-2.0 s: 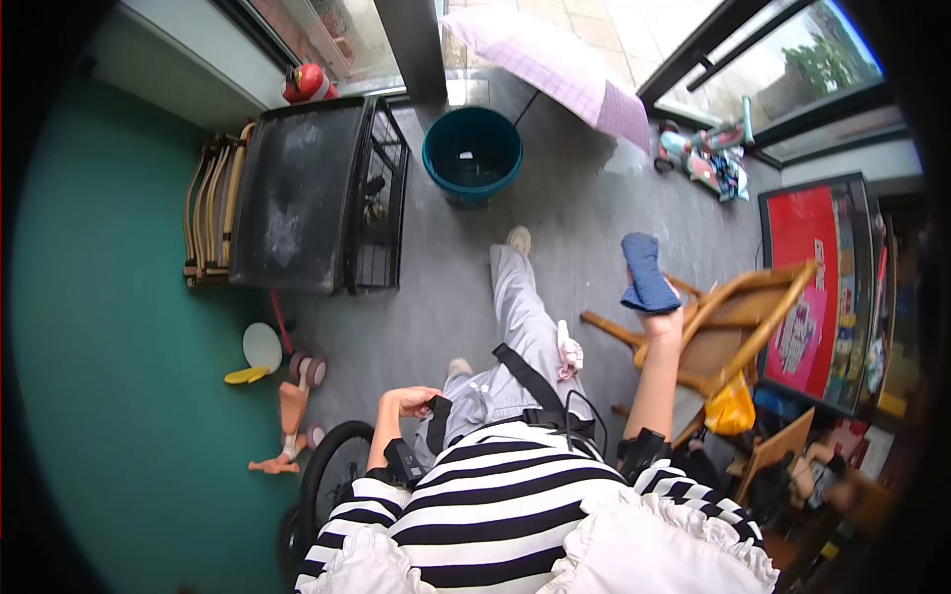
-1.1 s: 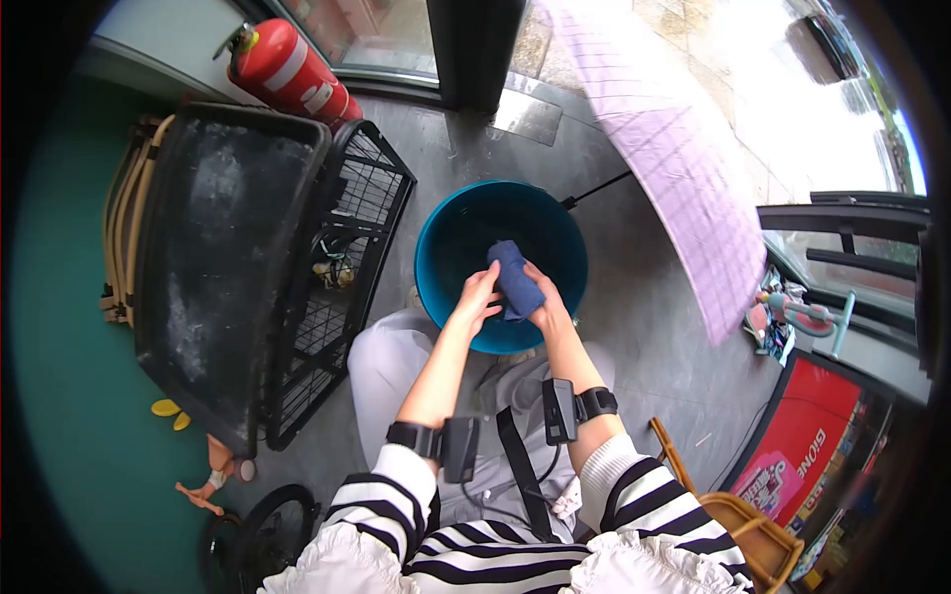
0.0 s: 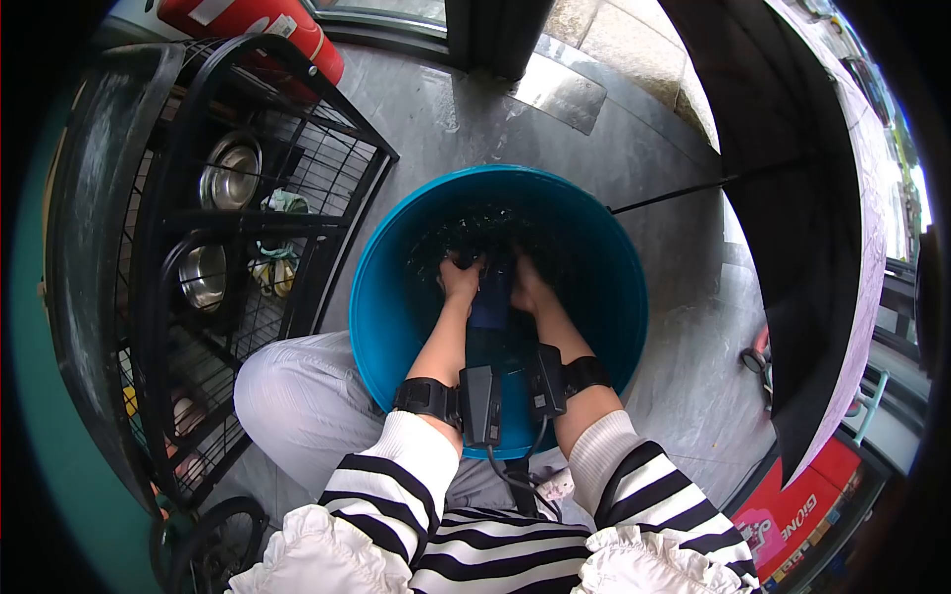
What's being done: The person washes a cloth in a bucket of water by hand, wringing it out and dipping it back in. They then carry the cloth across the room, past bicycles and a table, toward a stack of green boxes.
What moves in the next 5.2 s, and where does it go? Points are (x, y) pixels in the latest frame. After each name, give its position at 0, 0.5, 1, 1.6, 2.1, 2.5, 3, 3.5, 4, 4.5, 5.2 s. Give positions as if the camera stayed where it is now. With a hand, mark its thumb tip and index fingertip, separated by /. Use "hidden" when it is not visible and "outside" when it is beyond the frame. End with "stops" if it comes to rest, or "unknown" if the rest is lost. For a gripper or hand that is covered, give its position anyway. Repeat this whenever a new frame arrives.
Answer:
blue cloth: (492, 288) (490, 287) (485, 303) (487, 310) (486, 296) (485, 301) (482, 287) (482, 292) (480, 292) (493, 299) (498, 296)
left hand: (487, 258)/(463, 254) (458, 246)/(428, 249) (478, 255)/(470, 265) (479, 263)/(466, 260) (472, 253)/(459, 261) (478, 254)/(470, 258) (450, 249)/(449, 256) (448, 273)/(443, 274) (456, 257)/(441, 262) (482, 263)/(489, 264) (482, 250)/(484, 253)
right hand: (512, 241)/(483, 255) (515, 244)/(520, 243) (483, 254)/(488, 261) (481, 262)/(483, 262) (495, 259)/(496, 266) (487, 252)/(484, 254) (503, 255)/(499, 257) (514, 274)/(509, 262) (485, 270)/(503, 265) (482, 252)/(479, 254) (485, 252)/(480, 257)

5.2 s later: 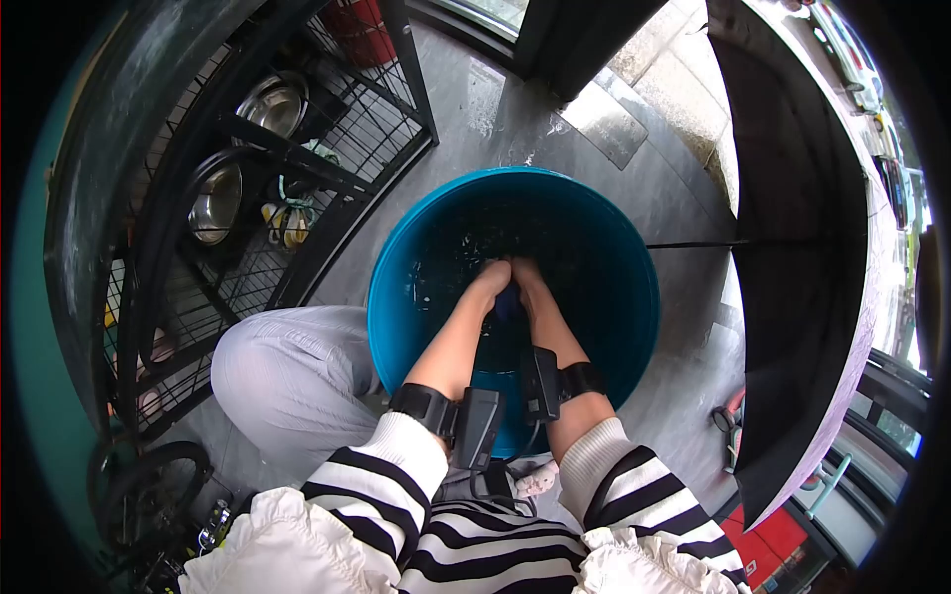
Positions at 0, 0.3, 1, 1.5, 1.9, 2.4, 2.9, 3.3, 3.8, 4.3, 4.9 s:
blue cloth: (507, 300) (505, 301) (505, 280) (495, 291) (499, 282) (495, 296) (494, 289) (492, 299) (497, 290) stops
left hand: (504, 251)/(502, 255) (499, 250)/(501, 255) (490, 244)/(469, 247) (489, 255)/(479, 259) (473, 243)/(461, 250) (497, 254)/(486, 263) (471, 243)/(458, 244) (491, 260)/(484, 264) (470, 246)/(454, 247) (496, 251)/(488, 261) (480, 253)/(466, 253)
right hand: (505, 255)/(497, 258) (502, 256)/(493, 255) (518, 253)/(551, 256) (500, 254)/(506, 263) (517, 255)/(529, 260) (506, 252)/(506, 269) (510, 259)/(520, 263) (498, 259)/(503, 277) (517, 255)/(523, 264) (504, 251)/(510, 273) (522, 261)/(525, 259)

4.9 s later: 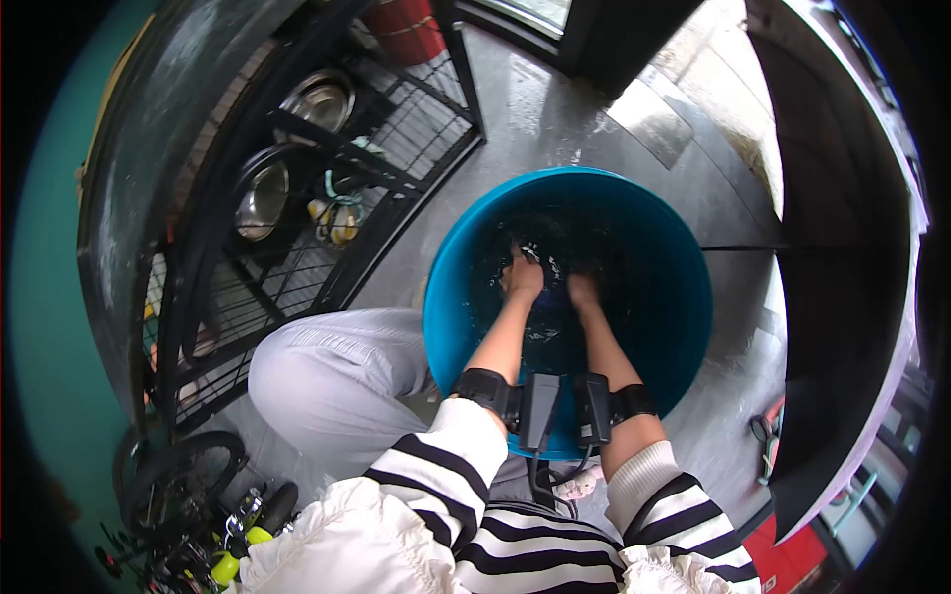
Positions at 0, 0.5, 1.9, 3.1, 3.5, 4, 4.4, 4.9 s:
blue cloth: (551, 290) (545, 304) (540, 292) (537, 304) (541, 296) (553, 297) (571, 298) (589, 302)
left hand: (534, 253)/(518, 253) (546, 265)/(533, 269) (523, 248)/(520, 249) (543, 256)/(530, 263) (540, 274)/(529, 274) (555, 258)/(539, 264) (572, 270)/(562, 282) (552, 282)/(564, 283)
right hand: (574, 262)/(577, 259) (551, 266)/(559, 276) (573, 251)/(572, 264) (552, 259)/(552, 279) (556, 269)/(559, 277) (553, 259)/(558, 275) (575, 270)/(587, 270) (599, 275)/(610, 266)

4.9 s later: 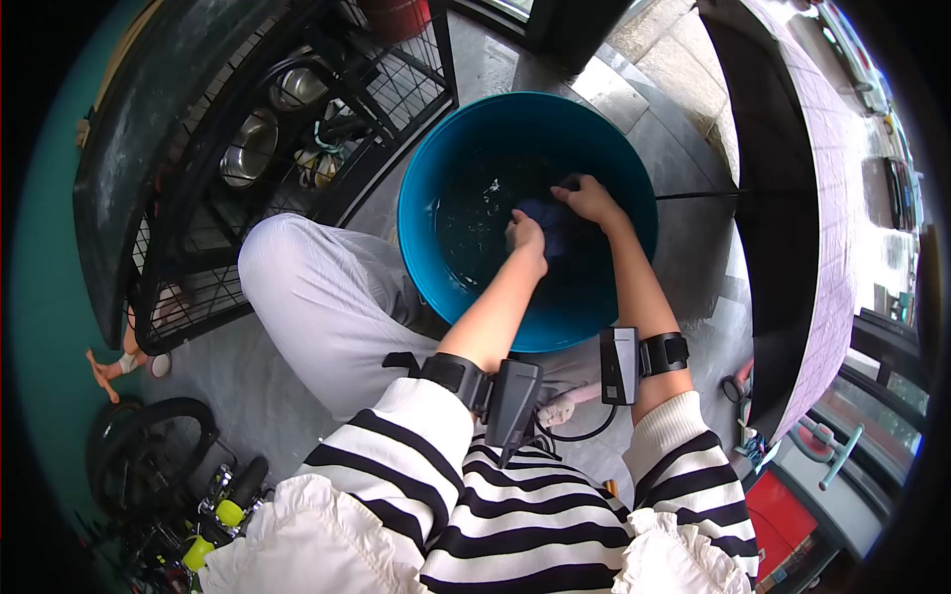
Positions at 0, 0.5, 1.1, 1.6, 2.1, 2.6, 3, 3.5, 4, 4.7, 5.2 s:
blue cloth: (547, 226) (552, 182) (517, 183) (537, 180) (544, 202) (550, 188) (541, 197) (512, 207) (513, 197) (503, 247) (512, 220)
left hand: (513, 211)/(524, 217) (526, 134)/(543, 150) (491, 152)/(520, 158) (520, 147)/(532, 151) (493, 170)/(489, 157) (475, 157)/(474, 154) (478, 177)/(467, 178) (487, 183)/(477, 183) (502, 213)/(502, 168) (508, 208)/(500, 206) (513, 182)/(495, 184)
right hand: (553, 191)/(564, 191) (589, 145)/(580, 158) (601, 158)/(568, 173) (543, 171)/(556, 162) (612, 154)/(587, 173) (619, 163)/(611, 188) (602, 167)/(603, 178) (547, 194)/(555, 178) (511, 200)/(536, 178) (516, 202)/(524, 217) (535, 195)/(546, 202)

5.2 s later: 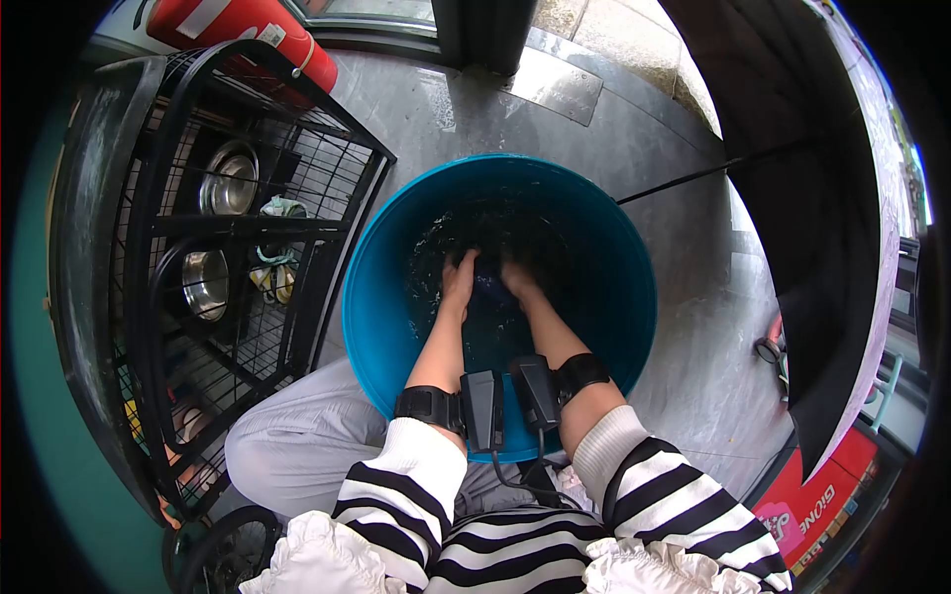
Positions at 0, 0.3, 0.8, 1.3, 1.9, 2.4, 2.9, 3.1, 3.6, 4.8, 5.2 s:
blue cloth: (489, 284) (485, 288) (487, 289) (481, 285) (486, 288) (474, 281) (483, 294) (482, 294) (476, 280) (478, 292) (481, 306)
left hand: (475, 249)/(458, 248) (481, 250)/(480, 258) (482, 270)/(459, 274) (472, 269)/(461, 254) (476, 256)/(466, 271) (468, 278)/(448, 261) (469, 258)/(460, 269) (472, 260)/(461, 268) (453, 264)/(443, 260) (469, 263)/(459, 267) (468, 278)/(458, 277)
right hand: (505, 245)/(521, 244) (483, 245)/(501, 252) (484, 261)/(497, 258) (478, 255)/(470, 276) (481, 257)/(497, 260) (477, 259)/(474, 280) (482, 257)/(495, 265) (480, 259)/(492, 265) (483, 250)/(485, 266) (479, 244)/(486, 262) (474, 269)/(488, 275)

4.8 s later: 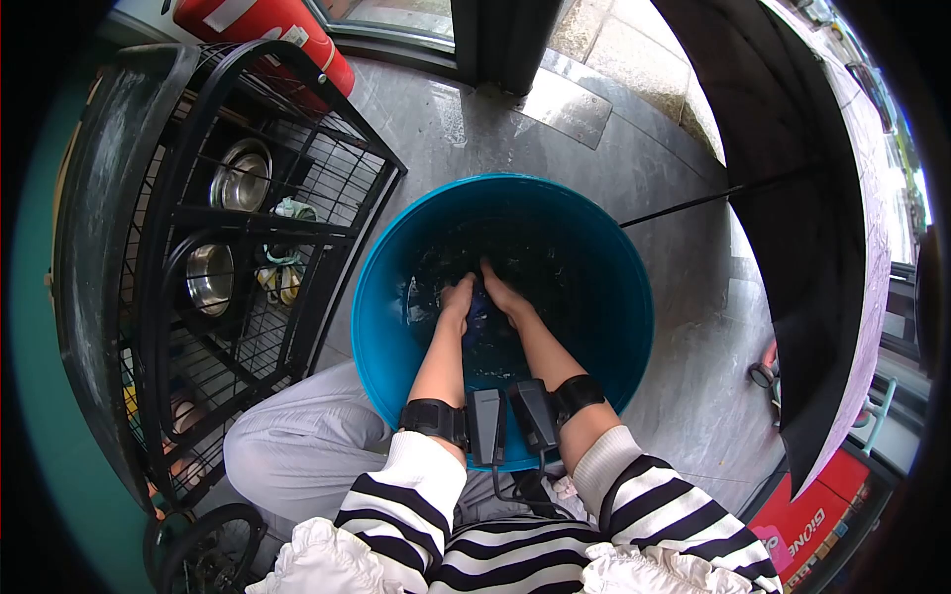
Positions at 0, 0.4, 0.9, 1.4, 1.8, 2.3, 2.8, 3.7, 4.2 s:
left hand: (474, 277)/(463, 281) (472, 292)/(462, 290) (466, 282)/(427, 281) (471, 288)/(461, 283) (480, 286)/(467, 284) (484, 291)/(458, 259) (479, 280)/(466, 273) (457, 277)/(448, 297) (467, 287)/(440, 288)
right hand: (484, 260)/(489, 277) (478, 284)/(491, 290) (494, 259)/(512, 265) (469, 270)/(487, 275) (473, 277)/(491, 275) (478, 265)/(478, 275) (476, 266)/(483, 277) (465, 277)/(483, 286) (477, 278)/(495, 283)

